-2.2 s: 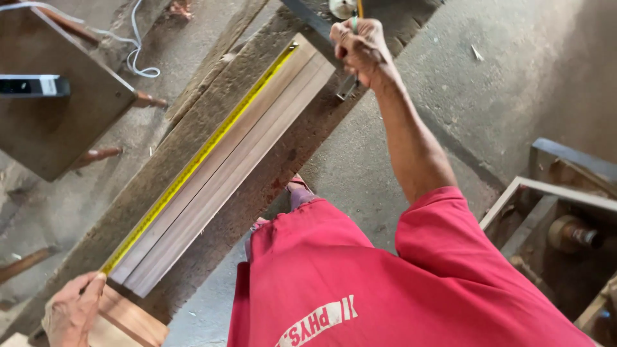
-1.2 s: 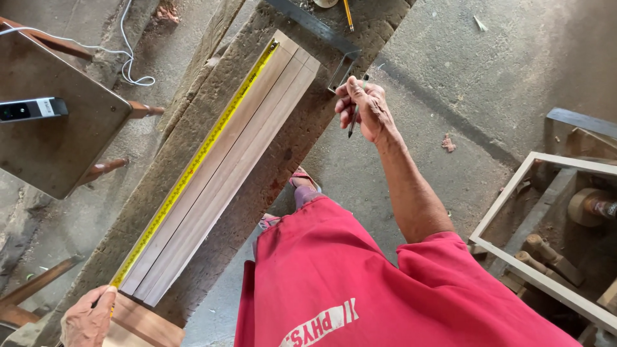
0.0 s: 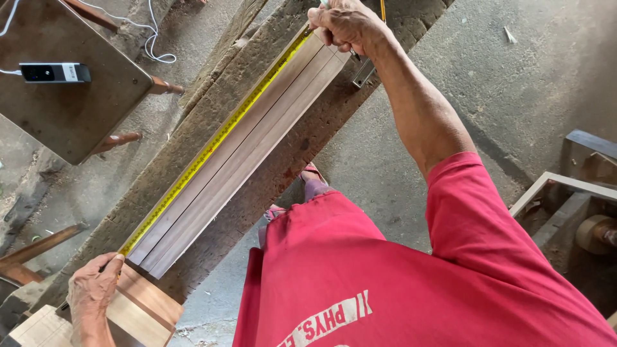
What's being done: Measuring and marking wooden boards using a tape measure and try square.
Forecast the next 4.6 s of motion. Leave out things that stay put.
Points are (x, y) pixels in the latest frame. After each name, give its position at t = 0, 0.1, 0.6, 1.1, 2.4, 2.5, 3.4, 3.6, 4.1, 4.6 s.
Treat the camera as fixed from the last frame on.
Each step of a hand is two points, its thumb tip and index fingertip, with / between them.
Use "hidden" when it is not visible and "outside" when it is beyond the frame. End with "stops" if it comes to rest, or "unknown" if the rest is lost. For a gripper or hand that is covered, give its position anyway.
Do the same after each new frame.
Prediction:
yellow tape measure: (214, 143) (214, 142) (214, 142) (210, 140) (139, 203) (137, 205) (132, 208) stops
pale green pen with black ends: (333, 19) (349, 42) (352, 47) hidden (167, 214) (160, 219) stops
left hand: (119, 257)/(115, 255) (120, 256)/(116, 255) (119, 256)/(117, 255) (119, 257)/(116, 256) (137, 239)/(140, 240) (136, 239)/(139, 239) stops
right hand: (312, 19)/(314, 28) (313, 14)/(315, 23) (315, 13)/(316, 26) (322, 22)/(322, 18) (155, 224)/(156, 218) (145, 229)/(152, 221) (150, 223)/(147, 222) stops

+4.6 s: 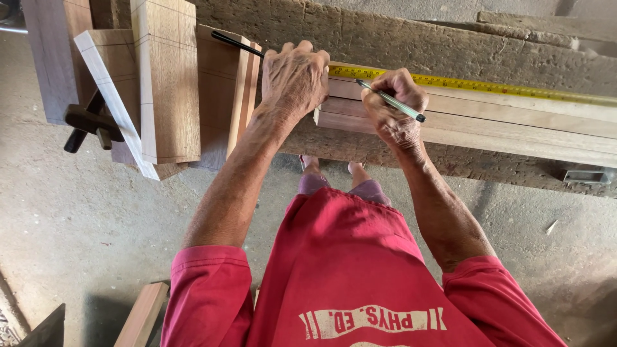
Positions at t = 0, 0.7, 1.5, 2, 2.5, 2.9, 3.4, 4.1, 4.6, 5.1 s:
yellow tape measure: (430, 81) (470, 79) (494, 244) (429, 234) (310, 191) (316, 138) (299, 142) stops
pale green pen with black ends: (391, 100) (427, 173) outside (513, 234) (481, 215) (585, 209) (601, 228) (490, 224) (433, 187) (432, 167)
metal try square: (587, 176) (587, 176) (587, 176) (587, 176) (587, 176) outside (615, 170) (476, 133) (401, 106) (402, 91)
left hand: (322, 68)/(318, 67) (329, 76)/(321, 82) (347, 223)/(346, 217) (357, 249)/(356, 196) (309, 189)/(299, 155) (330, 143)/(298, 109) (407, 198)/(401, 197) (453, 201)/(456, 188) (392, 177)/(378, 156) (416, 169)/(428, 131)
right hand: (373, 86)/(378, 88) (406, 154)/(400, 162) outside (504, 225)/(474, 216) (466, 207)/(459, 217) (582, 197)/(569, 218) (595, 231)/(594, 232) (494, 227)/(507, 199) (443, 184)/(448, 166) (434, 171)/(441, 153)

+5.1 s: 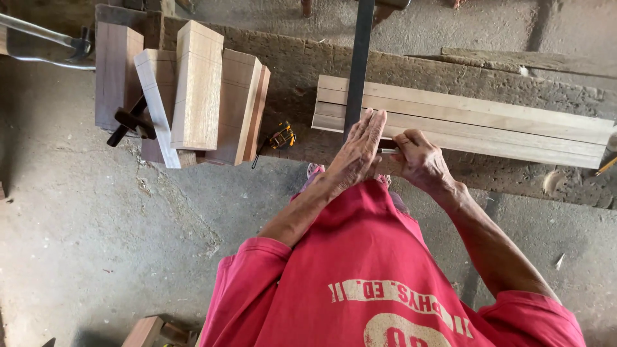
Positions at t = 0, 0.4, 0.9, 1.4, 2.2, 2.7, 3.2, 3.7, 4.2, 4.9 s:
pale green pen with black ends: (389, 150) (389, 144) (387, 140) (385, 139) (385, 138) (385, 138) (438, 62) (392, 51) (324, 90) (324, 89)
metal try square: (357, 85) (352, 80) (349, 75) (346, 75) (345, 75) (345, 76) (348, 76) (346, 76) (345, 62) (344, 60)
right hand: (391, 154)/(395, 138) (386, 149)/(393, 131) (384, 144)/(392, 127) (380, 143)/(391, 127) (381, 142)/(390, 126) (380, 142)/(390, 127) (428, 62)/(428, 70) (380, 46)/(383, 56) (314, 94)/(325, 95) (316, 90)/(328, 95)

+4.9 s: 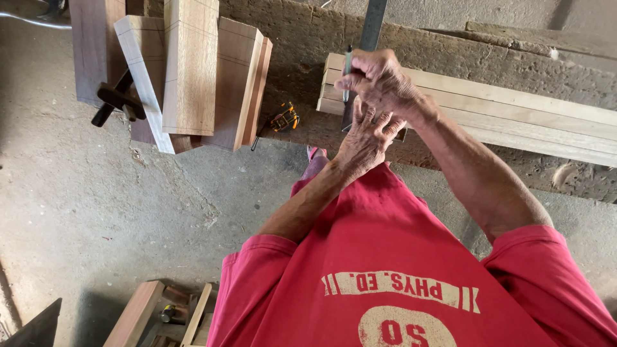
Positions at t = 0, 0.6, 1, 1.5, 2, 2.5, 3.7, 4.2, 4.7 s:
pale green pen with black ends: (347, 75) (371, 20) (457, 87) (461, 139) (415, 122) (466, 147) (446, 124) (471, 136) (498, 149)
metal try square: (369, 40) (362, 73) (362, 60) (469, 115) (413, 60) (292, 57) (320, 53) (394, 70) (424, 120)
left hand: (389, 139)/(405, 116) (390, 139)/(406, 118) (385, 136)/(406, 114) (468, 207)/(475, 170) (409, 83)/(416, 67) (309, 50)/(302, 49) (330, 58)/(332, 56) (374, 32)/(380, 37) (397, 140)/(393, 140)
right hand: (338, 77)/(351, 83) (363, 10)/(380, 23) (449, 83)/(441, 93) (465, 137)/(435, 138) (387, 137)/(386, 129) (487, 122)/(443, 131) (448, 115)/(435, 114) (408, 169)/(395, 154) (471, 150)/(467, 156)

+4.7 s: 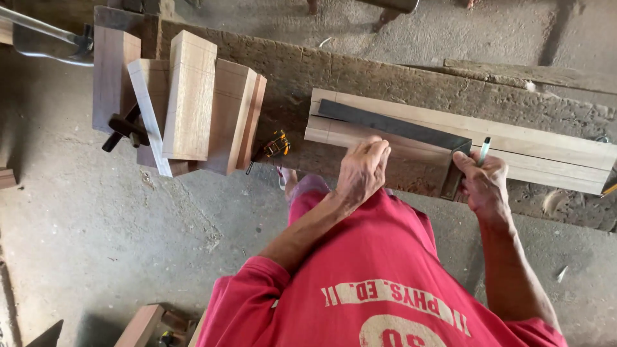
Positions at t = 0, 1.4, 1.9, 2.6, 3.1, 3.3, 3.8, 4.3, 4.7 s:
pale green pen with black ends: (483, 153) (488, 140) (485, 140) (481, 110) (333, 84) (332, 87) (330, 86) (490, 165) (491, 199)
metal try square: (410, 131) (415, 129) (414, 128) (408, 128) (435, 130) (433, 130) (436, 128) (413, 130) (429, 139)
left hand: (386, 151)/(383, 152) (375, 153)/(373, 127) (374, 153)/(373, 128) (376, 154)/(375, 128) (377, 150)/(377, 122) (376, 151)/(376, 122) (378, 151)/(378, 123) (376, 153)/(375, 128) (403, 180)/(393, 161)
right hand: (458, 156)/(456, 162) (464, 145)/(471, 159) (464, 145)/(475, 161) (455, 106)/(451, 119) (322, 97)/(329, 99) (320, 101)/(327, 103) (321, 98)/(327, 101) (477, 175)/(488, 193) (476, 203)/(468, 197)

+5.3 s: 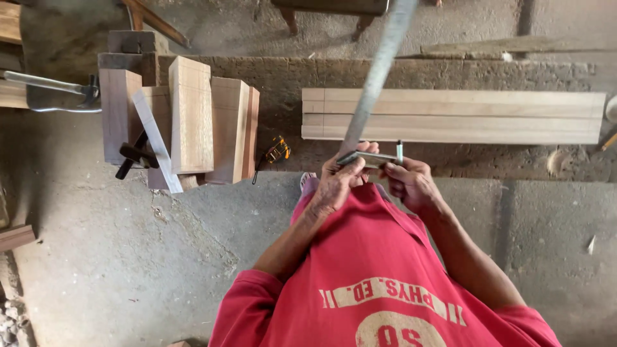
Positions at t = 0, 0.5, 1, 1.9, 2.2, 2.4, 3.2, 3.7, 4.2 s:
pale green pen with black ends: (399, 156) (378, 142) (379, 132) (376, 131) (383, 128) (401, 108) (295, 101) (297, 90) (303, 62)
metal try square: (366, 104) (321, 81) (322, 79) (319, 79) (320, 80) (322, 79) (316, 67) (316, 63) (319, 89)
left hand: (359, 158)/(366, 144) (347, 149)/(358, 118) (351, 140)/(367, 120) (351, 140)/(365, 120) (352, 137)/(366, 118) (351, 141)/(366, 119) (347, 148)/(359, 122) stops
right hand: (389, 167)/(384, 168) (365, 140)/(364, 141) (367, 136)/(366, 136) (365, 134)/(362, 136) (380, 129)/(379, 141) (394, 98)/(393, 111) (287, 106)/(294, 105) (293, 79)/(299, 92) (294, 59)/(312, 63)

